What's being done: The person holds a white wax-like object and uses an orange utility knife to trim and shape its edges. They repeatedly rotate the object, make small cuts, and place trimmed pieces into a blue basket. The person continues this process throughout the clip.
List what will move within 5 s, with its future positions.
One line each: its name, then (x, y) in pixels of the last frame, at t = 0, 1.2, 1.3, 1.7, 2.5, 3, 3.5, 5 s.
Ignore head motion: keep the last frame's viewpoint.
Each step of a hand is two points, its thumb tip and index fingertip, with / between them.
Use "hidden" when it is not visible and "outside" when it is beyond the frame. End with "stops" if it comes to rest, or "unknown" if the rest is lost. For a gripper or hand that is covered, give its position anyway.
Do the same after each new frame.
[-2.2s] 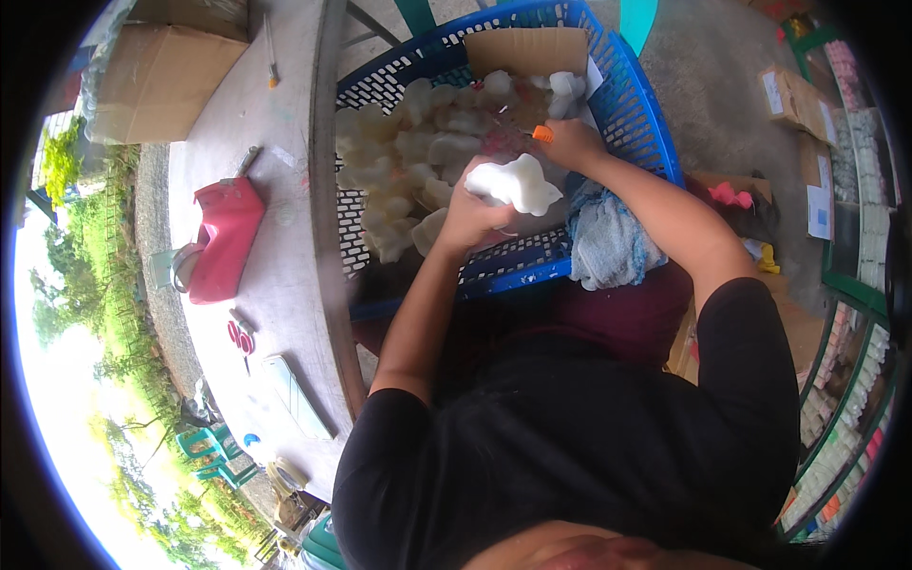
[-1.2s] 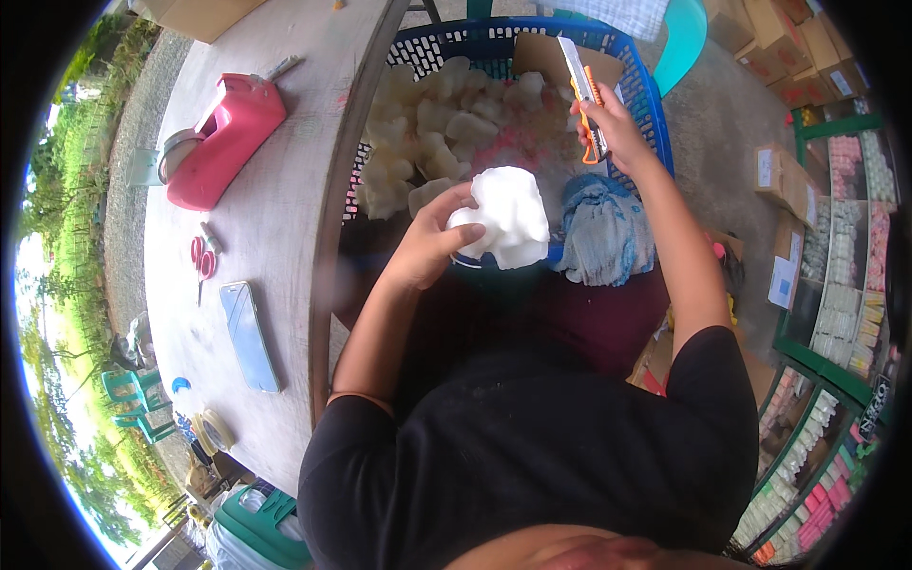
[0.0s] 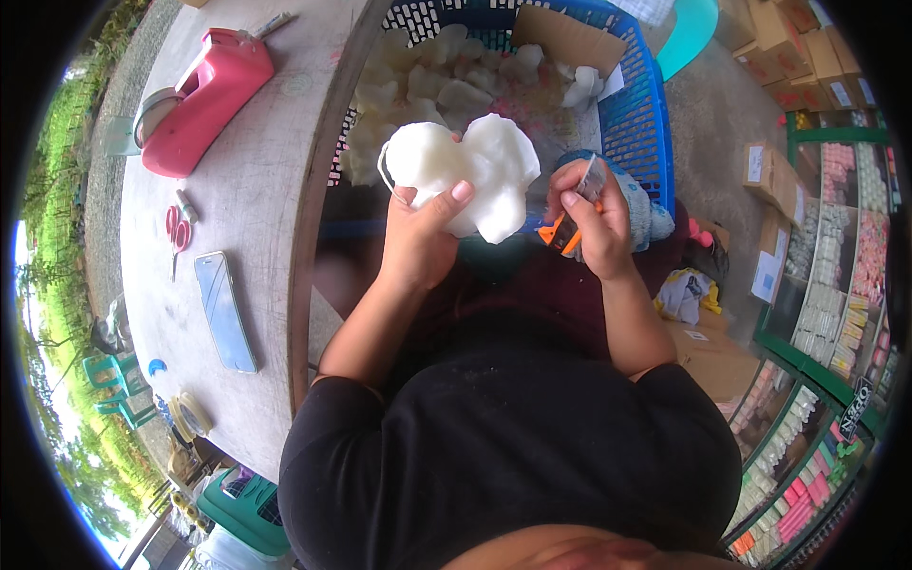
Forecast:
white wax figure candle: (463, 174) (448, 167) (448, 167) (458, 170) (471, 181) (481, 198) (496, 158) (482, 169)
orange utility knife: (573, 211) (577, 166) (578, 166) (583, 199) (561, 220) (560, 229) (557, 218) (555, 205)
left hand: (466, 184)/(453, 142) (435, 168)/(444, 149) (436, 169)/(444, 150) (433, 162)/(450, 147) (449, 176)/(465, 164) (472, 200)/(474, 162) (420, 174)/(471, 141) (448, 203)/(424, 133)
right hand: (575, 192)/(552, 168) (598, 152)/(565, 140) (601, 155)/(564, 141) (578, 202)/(584, 153) (527, 220)/(540, 140) (555, 208)/(539, 150) (547, 166)/(536, 159) (545, 211)/(542, 152)

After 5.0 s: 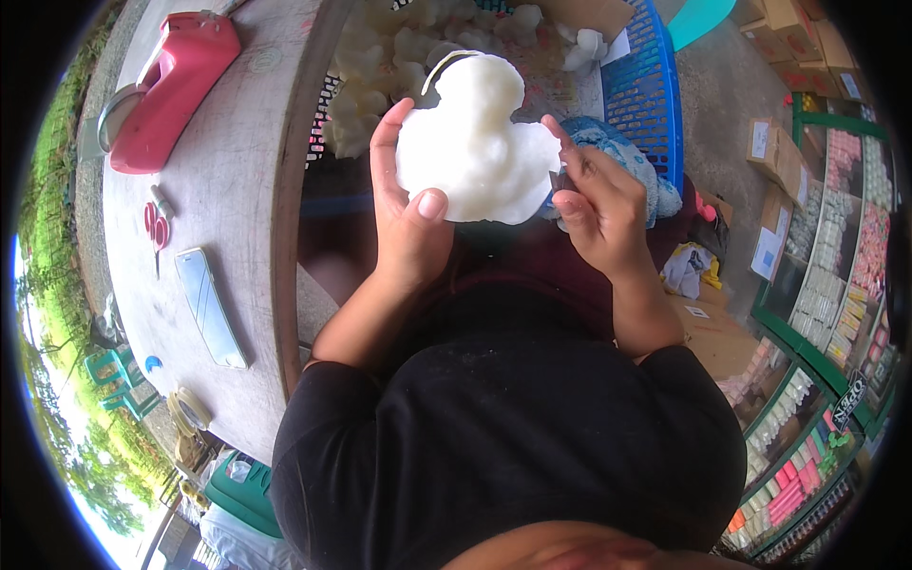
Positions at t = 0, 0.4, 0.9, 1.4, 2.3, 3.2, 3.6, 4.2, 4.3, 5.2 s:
white wax figure candle: (477, 145) (480, 157) (486, 164) (495, 179) (519, 194) (518, 167) (521, 171) (516, 160) (512, 142) (542, 156)
orange utility knife: (561, 187) (564, 199) (572, 200) (574, 214) (575, 219) (581, 158) (580, 163) (590, 198) (606, 134) (604, 139)
left hand: (437, 190)/(410, 103) (448, 208)/(422, 97) (457, 216)/(435, 94) (464, 225)/(460, 97) (468, 194)/(510, 112) (443, 148)/(485, 102) (449, 157)/(490, 106) (440, 150)/(480, 94) (431, 130)/(471, 90) (463, 148)/(504, 119)
right hand: (549, 194)/(547, 126) (559, 205)/(540, 149) (563, 215)/(546, 160) (567, 232)/(550, 189) (585, 234)/(557, 220) (579, 160)/(581, 145) (570, 162)/(564, 156) (593, 150)/(560, 118) (599, 113)/(587, 71) (590, 144)/(579, 79)

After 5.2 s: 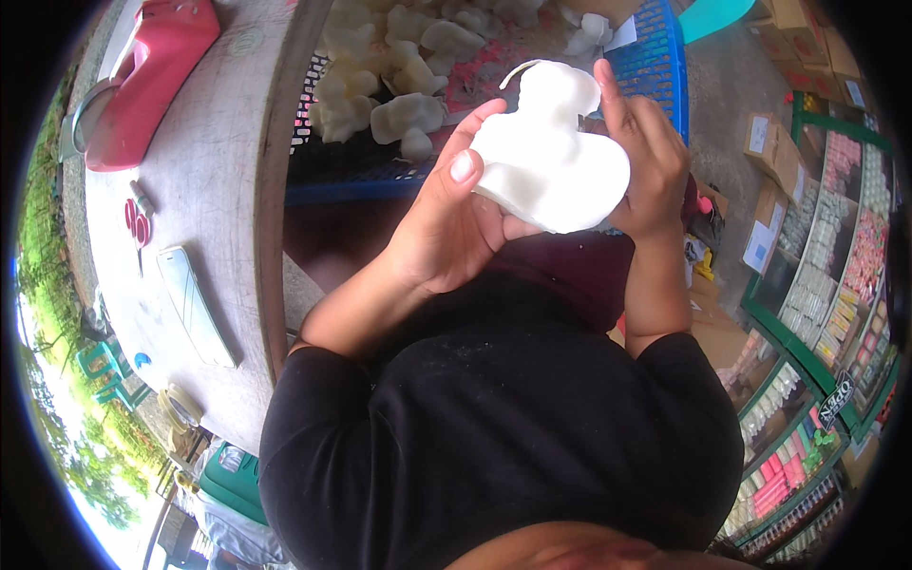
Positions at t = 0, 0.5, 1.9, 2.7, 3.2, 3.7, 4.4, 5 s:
white wax figure candle: (550, 152) (551, 169) (510, 212) (508, 111) (487, 107) (461, 112) (479, 130) (496, 144)
orange utility knife: (616, 136) (615, 141) (620, 190) (602, 154) (599, 157) (595, 162) (595, 200) (598, 209)
left hand: (467, 144)/(508, 107) (509, 227)/(510, 99) (469, 300)/(531, 121) (501, 125)/(482, 80) (460, 110)/(455, 71) (423, 99)/(438, 72) (436, 110)/(462, 89) (458, 131)/(477, 97)
right hand: (598, 138)/(594, 70) (593, 151)/(613, 80) (616, 205)/(577, 143) (582, 125)/(568, 93) (569, 133)/(568, 122) (630, 120)/(558, 97) (571, 207)/(559, 129) (588, 226)/(567, 150)

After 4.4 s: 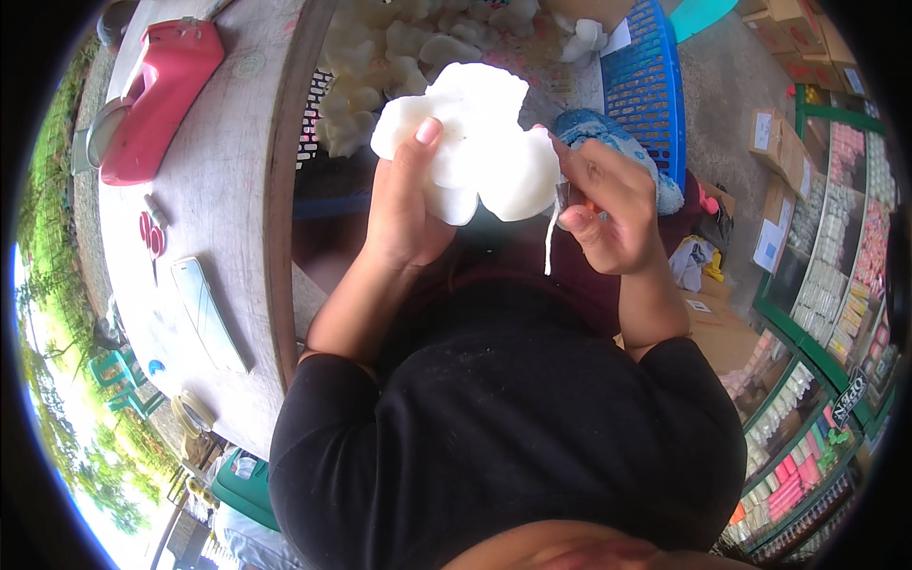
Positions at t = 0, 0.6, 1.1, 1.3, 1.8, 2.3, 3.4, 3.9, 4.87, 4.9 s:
white wax figure candle: (470, 141) (486, 154) (494, 158) (500, 168) (529, 195) (523, 184) (497, 162) (510, 188) (481, 132) (480, 133)
orange utility knife: (581, 204) (584, 212) (596, 213) (592, 223) (590, 231) (596, 234) (611, 187) (581, 193) (601, 153) (603, 139)
left hand: (426, 125)/(454, 103) (447, 144)/(467, 110) (462, 157)/(471, 94) (470, 168)/(485, 98) (514, 199)/(536, 123) (507, 180)/(522, 113) (474, 130)/(488, 115) (485, 176)/(491, 120) (488, 116)/(465, 79) (488, 118)/(464, 80)
right hand: (558, 211)/(544, 137) (574, 229)/(553, 156) (590, 239)/(560, 182) (589, 251)/(553, 196) (597, 248)/(549, 195) (589, 274)/(563, 212) (611, 194)/(601, 170) (566, 186)/(573, 171) (593, 98)/(577, 108) (592, 96)/(581, 102)

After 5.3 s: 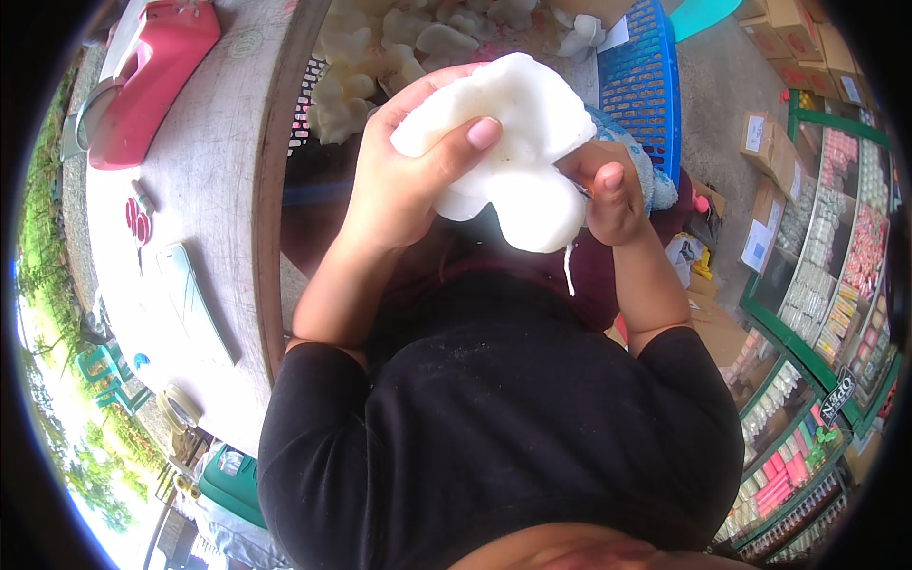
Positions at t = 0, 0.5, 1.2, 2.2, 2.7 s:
white wax figure candle: (504, 150) (520, 187) (516, 175) (482, 159) (505, 170)
orange utility knife: (584, 191) (583, 225) (585, 219) (550, 145) (569, 156)
left hand: (495, 125)/(489, 76) (516, 173)/(524, 112) (497, 167)/(505, 100) (445, 116)/(477, 116) (477, 142)/(492, 125)
right hand: (600, 161)/(547, 182) (585, 179)/(555, 202) (597, 177)/(555, 201) (529, 163)/(534, 86) (563, 175)/(550, 96)

